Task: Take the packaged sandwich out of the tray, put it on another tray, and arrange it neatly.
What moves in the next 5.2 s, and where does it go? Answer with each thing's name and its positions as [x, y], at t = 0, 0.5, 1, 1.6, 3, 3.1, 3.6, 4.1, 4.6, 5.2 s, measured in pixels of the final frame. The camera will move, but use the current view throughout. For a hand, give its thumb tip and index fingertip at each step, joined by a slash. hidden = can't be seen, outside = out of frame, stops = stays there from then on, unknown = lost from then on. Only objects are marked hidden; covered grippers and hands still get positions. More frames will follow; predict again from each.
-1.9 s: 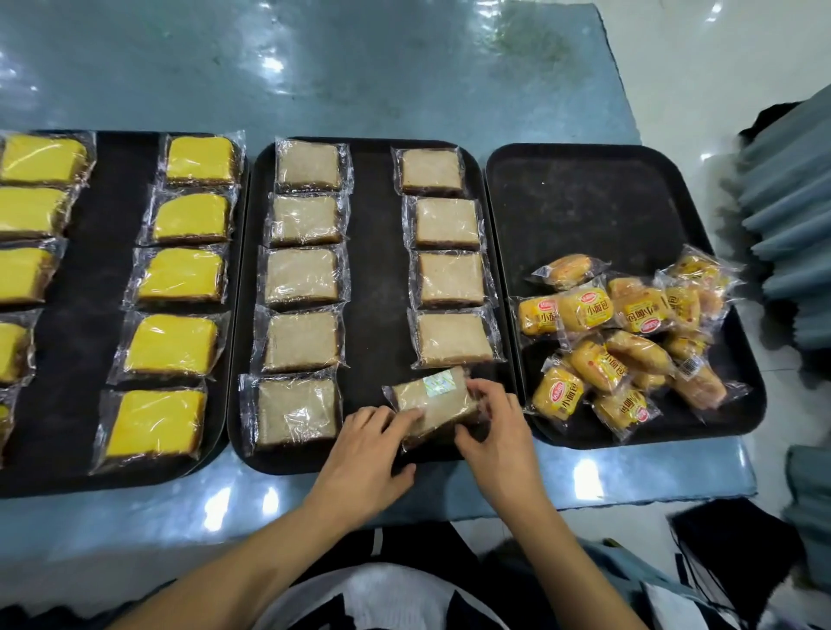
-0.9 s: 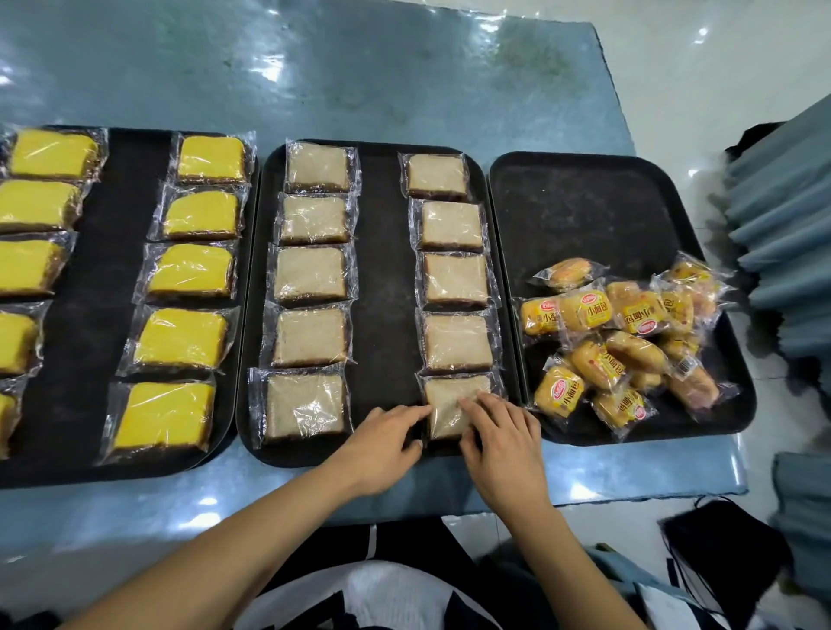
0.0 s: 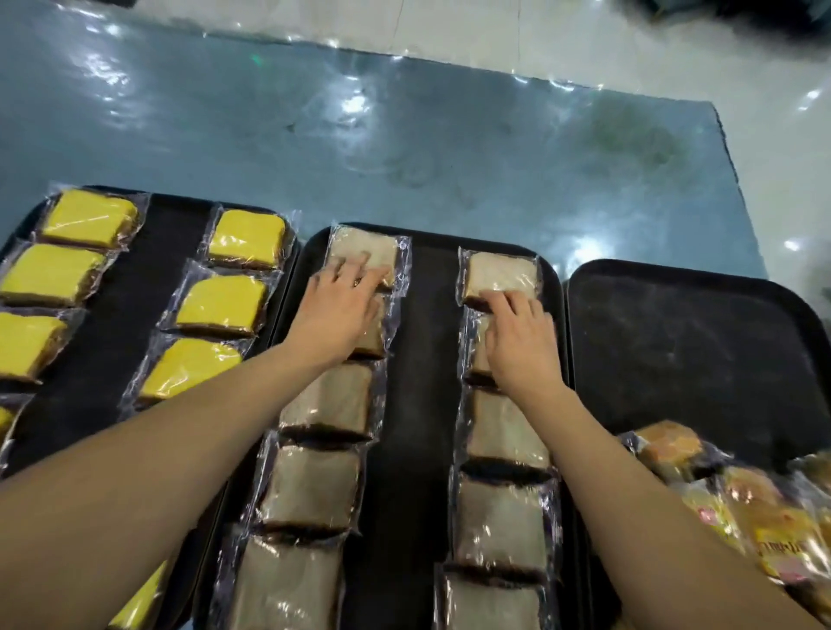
left hand: [375, 298]/[381, 267] [383, 293]/[383, 258] [378, 308]/[379, 270] [366, 302]/[373, 275] [351, 388]/[345, 336] [351, 387]/[345, 334] [355, 369]/[356, 325] [342, 381]/[345, 339] [330, 489]/[336, 436] [321, 573]/[326, 509]
right hand: [495, 326]/[488, 297] [471, 303]/[478, 269] [487, 346]/[499, 311] [495, 321]/[501, 290] [494, 396]/[515, 355] [495, 397]/[516, 355] [495, 400]/[510, 359] [502, 429]/[515, 387] [472, 499]/[490, 446] [460, 589]/[481, 529]

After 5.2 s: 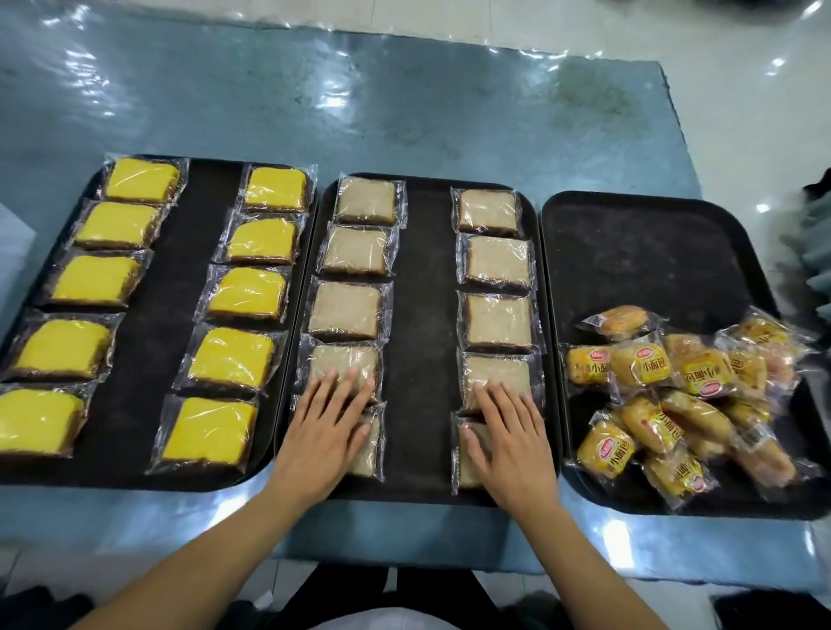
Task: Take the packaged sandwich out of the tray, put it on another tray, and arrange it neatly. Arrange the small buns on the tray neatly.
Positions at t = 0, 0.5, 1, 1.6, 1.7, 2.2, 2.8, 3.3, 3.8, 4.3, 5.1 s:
left hand: [365, 426]/[364, 383] [363, 428]/[363, 384] [364, 422]/[363, 381] [382, 293]/[380, 263] [386, 285]/[385, 254] [386, 287]/[383, 259] [386, 289]/[385, 259] [386, 288]/[385, 258] [433, 268]/[437, 234] [489, 284]/[487, 255] [483, 305]/[486, 279]
right hand: [470, 430]/[483, 388] [468, 428]/[483, 388] [472, 416]/[489, 379] [494, 258]/[493, 234] [489, 241]/[484, 218] [493, 243]/[495, 222] [477, 268]/[476, 243] [502, 245]/[499, 223] [494, 244]/[502, 225] [503, 237]/[488, 210] [546, 289]/[551, 264]

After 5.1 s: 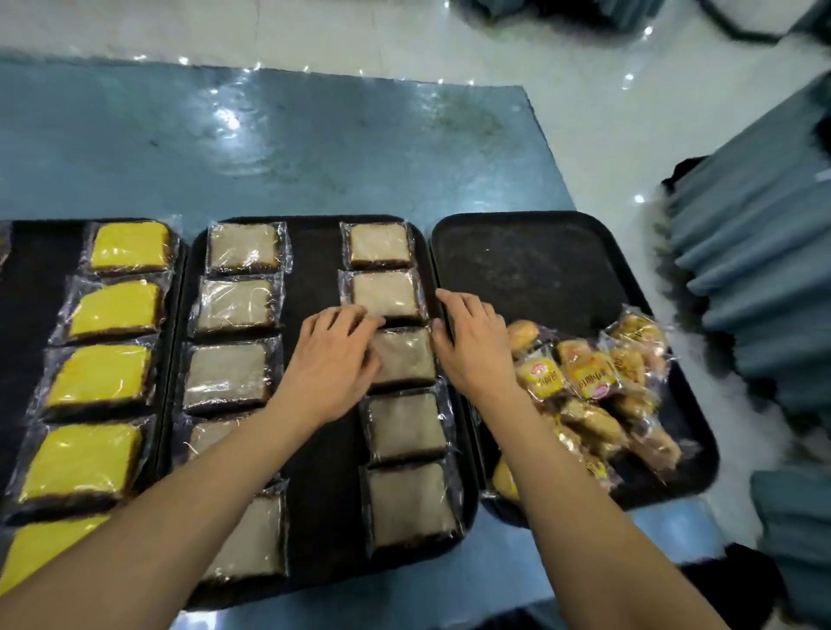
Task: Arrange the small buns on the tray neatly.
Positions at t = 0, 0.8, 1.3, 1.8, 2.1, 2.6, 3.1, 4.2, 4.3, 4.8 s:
small bun in yellow wrapper: [540, 377] [540, 377] [545, 366] [591, 275] [577, 272] [582, 229] stops
small bun in yellow wrapper: [522, 335] [522, 335] [522, 335] [522, 335] [522, 335] [525, 335] [529, 335] [526, 320] [528, 321] [529, 303]
left hand: [375, 351]/[377, 322] [554, 438]/[544, 395] [567, 424]/[549, 375] [606, 310]/[592, 272] [585, 318]/[572, 278] [585, 271]/[576, 234] [523, 343]/[520, 321] [532, 342]/[519, 311] [538, 340]/[524, 314] [524, 307]/[507, 288]
right hand: [439, 323]/[441, 296] [594, 401]/[588, 372] [585, 388]/[566, 354] [614, 292]/[606, 273] [601, 296]/[589, 275] [602, 251]/[596, 229] [575, 316]/[554, 293] [557, 335]/[533, 312] [555, 323]/[534, 305] [551, 330]/[542, 333]

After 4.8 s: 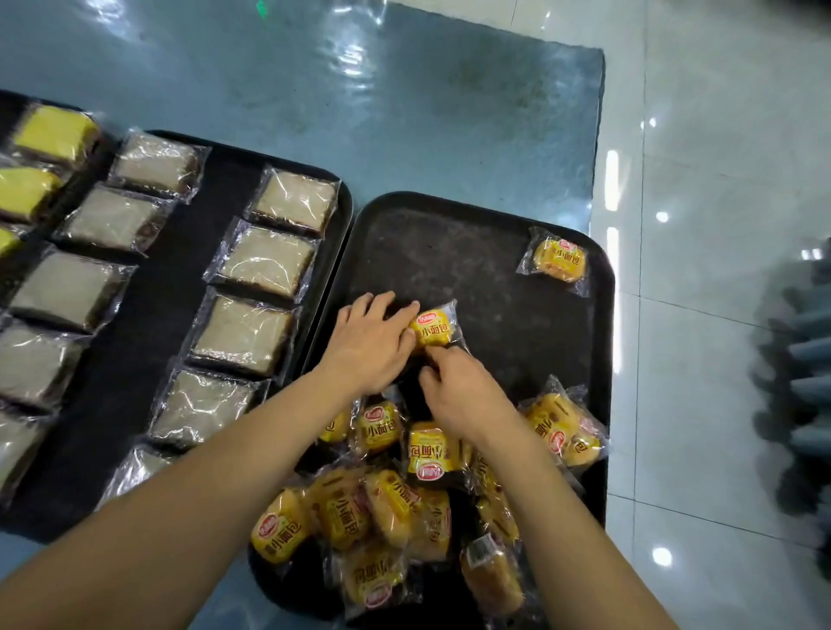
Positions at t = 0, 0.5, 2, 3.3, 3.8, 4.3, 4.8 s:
small bun in yellow wrapper: [432, 326] [443, 299] [487, 242] stops
small bun in yellow wrapper: [310, 402] [310, 402] [319, 415] [413, 236] [411, 224] stops
small bun in yellow wrapper: [379, 425] [379, 425] [379, 425] [379, 425] [379, 425] [379, 425] [384, 391]
left hand: [410, 329]/[412, 298] [435, 350]/[426, 301] [284, 463]/[301, 424] [384, 282]/[391, 224] [387, 275]/[385, 226] [372, 343]/[396, 303] [363, 409]/[379, 352]
right hand: [423, 370]/[423, 368] [451, 338]/[454, 292] [337, 423]/[341, 391] [397, 277]/[418, 227] [394, 273]/[418, 225] [412, 315]/[420, 292] [402, 410]/[392, 387]

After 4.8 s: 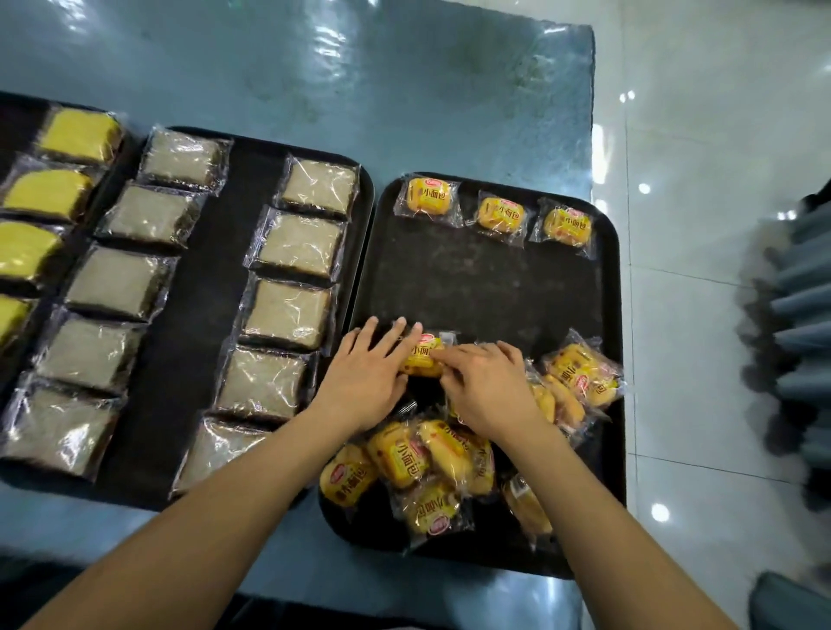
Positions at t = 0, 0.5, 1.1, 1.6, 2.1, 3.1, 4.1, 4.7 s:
small bun in yellow wrapper: [423, 353] [424, 319] [572, 274] stops
small bun in yellow wrapper: [477, 392] [477, 392] [477, 392] [477, 392] [463, 396] [454, 314] [491, 269] [491, 269]
small bun in yellow wrapper: [486, 372] [486, 372] [486, 372] [486, 372] [486, 372] [486, 372] [487, 376] [418, 334]
left hand: [407, 370]/[417, 318] [411, 349]/[413, 308] [557, 311]/[565, 267] [463, 358]/[472, 329] [446, 409]/[448, 387] [450, 340]/[445, 304] [474, 382]/[473, 373] [369, 350]/[364, 314]
right hand: [445, 366]/[432, 348] [434, 335]/[435, 306] [580, 292]/[588, 263] [541, 339]/[531, 318] [486, 390]/[472, 356] [465, 327]/[458, 298] [501, 347]/[514, 361] [416, 376]/[416, 362]

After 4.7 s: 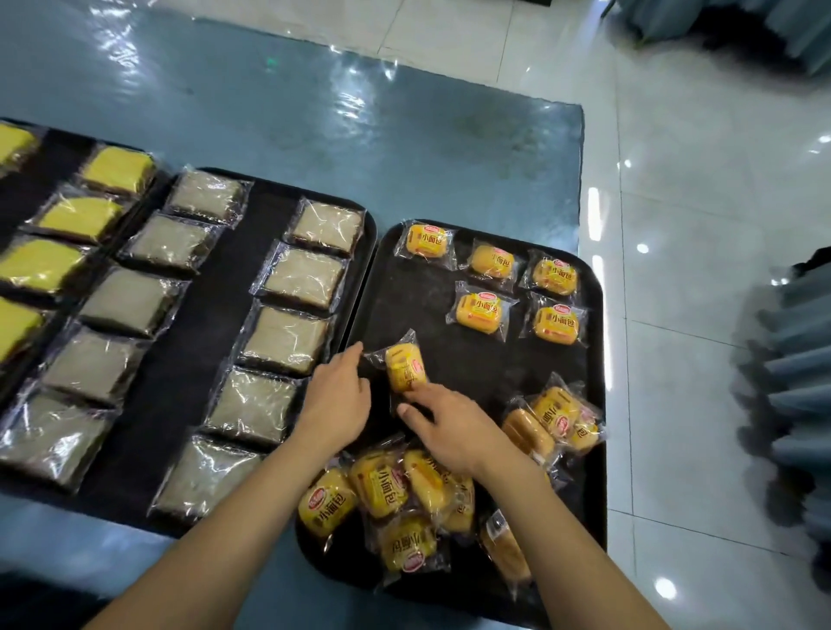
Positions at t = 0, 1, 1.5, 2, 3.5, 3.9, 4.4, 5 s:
small bun in yellow wrapper: [405, 366] [398, 345] [408, 285] stops
small bun in yellow wrapper: [483, 458] [483, 458] [483, 458] [483, 458] [426, 406] [418, 378] [398, 346] [405, 340]
small bun in yellow wrapper: [528, 435] [528, 435] [528, 435] [528, 435] [528, 435] [528, 435] [528, 435] [514, 428]
left hand: [358, 379]/[356, 345] [378, 392]/[385, 346] [395, 336]/[395, 284] [393, 391]/[410, 360] [414, 406]/[407, 423] [417, 367]/[421, 347] [391, 381]/[388, 345] [423, 378]/[425, 347]
right hand: [400, 406]/[402, 393] [396, 374]/[408, 335] [406, 323]/[418, 286] [464, 382]/[462, 354] [443, 413]/[441, 375] [420, 404]/[423, 402] [401, 393]/[410, 346] [546, 444]/[557, 449]

